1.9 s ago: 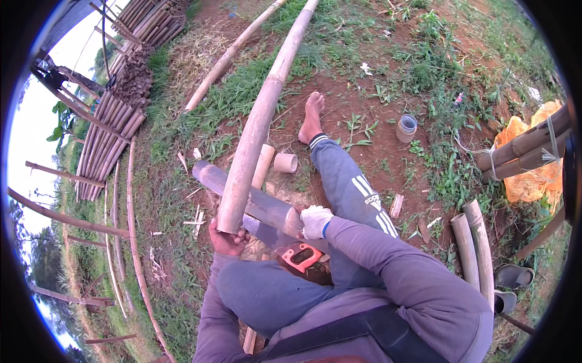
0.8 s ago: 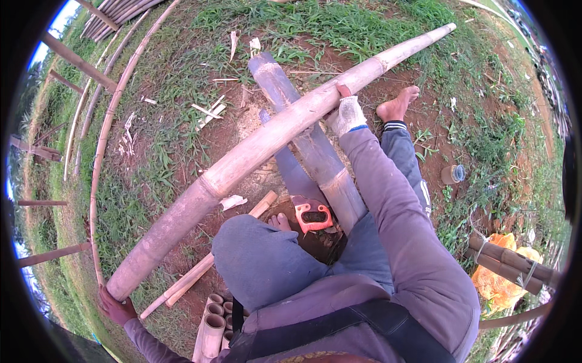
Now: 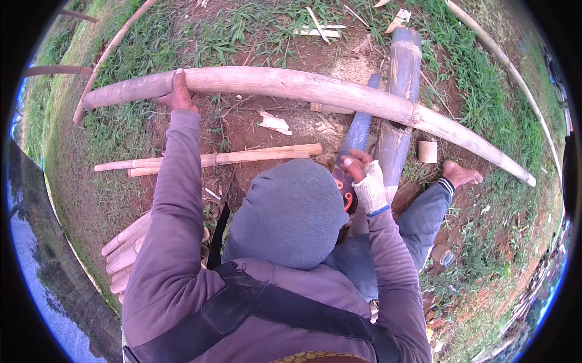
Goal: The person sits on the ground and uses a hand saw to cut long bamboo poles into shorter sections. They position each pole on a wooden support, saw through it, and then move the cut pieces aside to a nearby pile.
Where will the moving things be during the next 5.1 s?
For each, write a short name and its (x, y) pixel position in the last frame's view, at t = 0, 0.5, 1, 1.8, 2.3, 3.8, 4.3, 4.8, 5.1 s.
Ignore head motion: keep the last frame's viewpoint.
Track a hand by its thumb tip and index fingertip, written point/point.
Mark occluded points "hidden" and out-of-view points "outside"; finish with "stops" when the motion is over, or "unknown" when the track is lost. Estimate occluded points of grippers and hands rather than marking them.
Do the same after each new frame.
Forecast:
long bamboo pole: (305, 87) (286, 93) (286, 93) (286, 93) (286, 93) (399, 114) (422, 120) (419, 120) (413, 119)
thin bamboo measuring stick: (209, 160) (193, 163) (186, 160) (195, 150) (212, 110) (272, 90) (284, 86) (289, 82) (279, 82)
hand saw with orange handle: (353, 150) (353, 150) (353, 150) (353, 150) (353, 150) (350, 177) (443, 267) (456, 210) (453, 207)
left hand: (182, 70)/(163, 87) (252, 166)/(249, 148) (299, 156)/(303, 145) (290, 169)/(282, 157) (324, 128)/(315, 104) (333, 98)/(336, 81) (322, 92)/(325, 74) stops
right hand: (346, 160)/(349, 152) (350, 192)/(343, 183) (333, 169)/(339, 157) (359, 182)/(360, 172) (391, 129)/(397, 115) (316, 222)/(327, 209) (411, 296)/(422, 287) (423, 228)/(435, 224) (419, 227)/(437, 215)

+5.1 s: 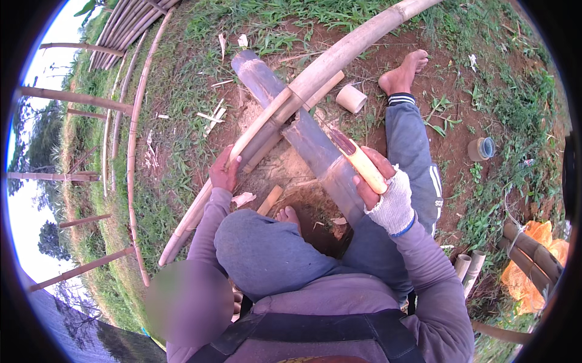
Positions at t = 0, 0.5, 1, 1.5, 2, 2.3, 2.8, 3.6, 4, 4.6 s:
long bamboo pole: (284, 109) (285, 109) (286, 111) (272, 116) (256, 127) (249, 137) (234, 157) stops
thin bamboo measuring stick: (216, 176) (216, 177) (216, 179) (222, 243) (196, 265) stops
hand saw with orange handle: (336, 136) (338, 138) (324, 118) (321, 116) (326, 113) (315, 129) (290, 141) (285, 144) (278, 148) (266, 131)
left hand: (239, 158)/(231, 147) (237, 158)/(230, 146) (239, 158)/(231, 146) (259, 206)/(250, 194) (254, 160)/(234, 135) (248, 175)/(232, 151) (239, 188)/(223, 166) (238, 186)/(225, 165) (236, 189)/(223, 167) (237, 184)/(224, 164)
right hand: (357, 178)/(365, 150) (360, 175)/(364, 146) (352, 155)/(350, 131) (342, 150)/(341, 127) (347, 148)/(348, 126) (328, 166)/(335, 143) (309, 174)/(315, 151) (297, 177)/(302, 153) (291, 182)/(296, 160) (278, 154)/(285, 138)

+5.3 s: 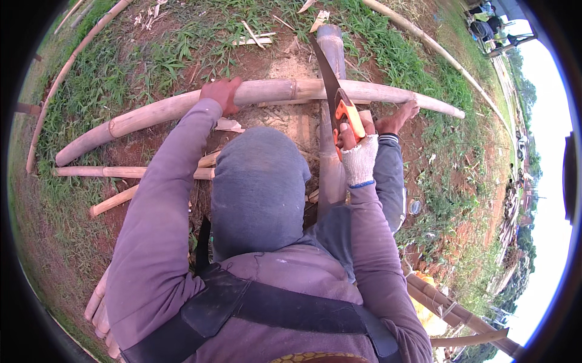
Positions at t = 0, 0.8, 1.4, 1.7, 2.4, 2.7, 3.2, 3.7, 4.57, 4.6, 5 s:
long bamboo pole: (291, 90) (304, 90) (302, 91) (294, 90) (295, 90) (293, 90) (291, 90) (303, 90) (302, 93) (301, 93) (293, 91)
hand saw with orange handle: (339, 94) (345, 90) (342, 87) (353, 167) (337, 91) (351, 164) (344, 144) (348, 125) (341, 97) (340, 90) (347, 156)
right hand: (345, 122)/(352, 116) (350, 110)/(356, 104) (348, 110)/(354, 101) (361, 204)/(367, 189) (344, 121)/(350, 111) (356, 196)/(367, 180) (352, 180)/(363, 164) (354, 159)/(364, 146) (349, 134)/(353, 125) (345, 112)/(350, 104) (355, 192)/(361, 179)

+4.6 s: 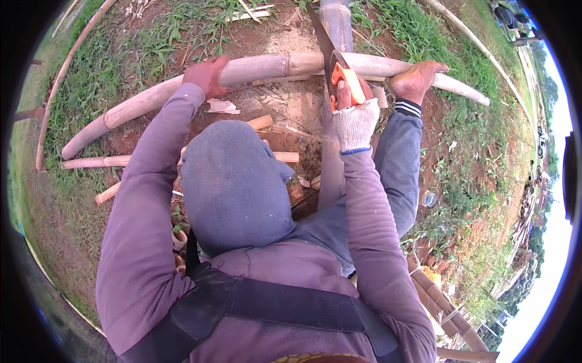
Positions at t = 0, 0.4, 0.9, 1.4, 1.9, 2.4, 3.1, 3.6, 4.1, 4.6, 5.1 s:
hand saw with orange handle: (334, 58) (345, 135) (348, 161) (348, 158) (341, 140) (338, 113) (347, 152) (347, 158) (342, 148) (338, 132) (332, 112)
right hand: (341, 84)/(348, 75) (353, 178)/(362, 162) (352, 201)/(360, 183) (352, 193)/(362, 175) (348, 182)/(358, 163) (347, 151)/(357, 137) (350, 189)/(359, 174) (351, 200)/(361, 182) (348, 188)/(356, 172) (344, 173)/(348, 175) (335, 149)/(340, 151)

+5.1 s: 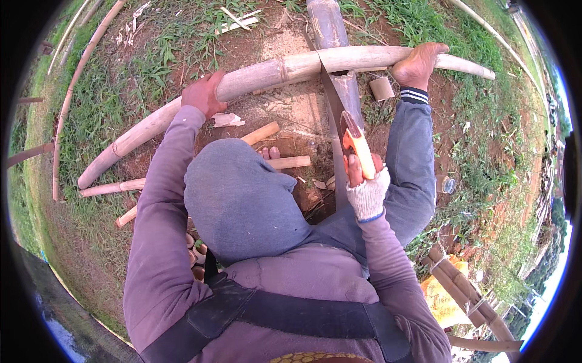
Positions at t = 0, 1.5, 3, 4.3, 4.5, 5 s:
long bamboo pole: (284, 70) (286, 68) (294, 66) (410, 79) stops
hand saw with orange handle: (344, 118) (327, 70) (326, 69) (316, 130) stops
thick bamboo section: hidden hidden hidden (204, 125) (175, 145) (121, 217)
left hand: (221, 100)/(221, 70) (221, 104)/(219, 71) (222, 99)/(220, 66) (216, 132)/(171, 121) (148, 150)/(161, 145) (100, 222)/(111, 213)
right hand: (350, 157)/(356, 158) (330, 94)/(337, 100) (327, 97)/(333, 100) (351, 99)/(350, 88) (356, 94)/(338, 81) (315, 74)/(283, 63)

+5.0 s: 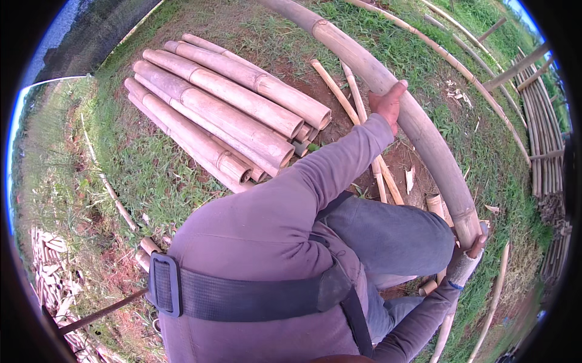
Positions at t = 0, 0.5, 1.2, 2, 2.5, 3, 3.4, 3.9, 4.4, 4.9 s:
long bamboo pole: (447, 327) (447, 327) (447, 327) (462, 324) (460, 328) (469, 322) (456, 264) (469, 260) (477, 255) (469, 251)
thick bamboo section: (400, 102) (245, 87) (226, 91) hidden hidden hidden hidden hidden hidden hidden
left hand: (404, 83)/(383, 82) (225, 60)/(221, 72) (247, 62)/(238, 49) (444, 236)/(457, 229) (467, 220)/(453, 223) (468, 186)/(470, 182) (427, 105)/(425, 95) (437, 227)/(456, 222) (428, 180)/(444, 177) (420, 175)/(439, 169)
right hand: (486, 235)/(476, 221) (420, 276)/(420, 279) (394, 281)/(398, 286) (393, 283)/(386, 287) (398, 281)/(391, 285) (396, 282)/(389, 286) (392, 280)/(386, 286) (386, 285)/(385, 291) (386, 285)/(382, 289) (397, 310)/(398, 317)

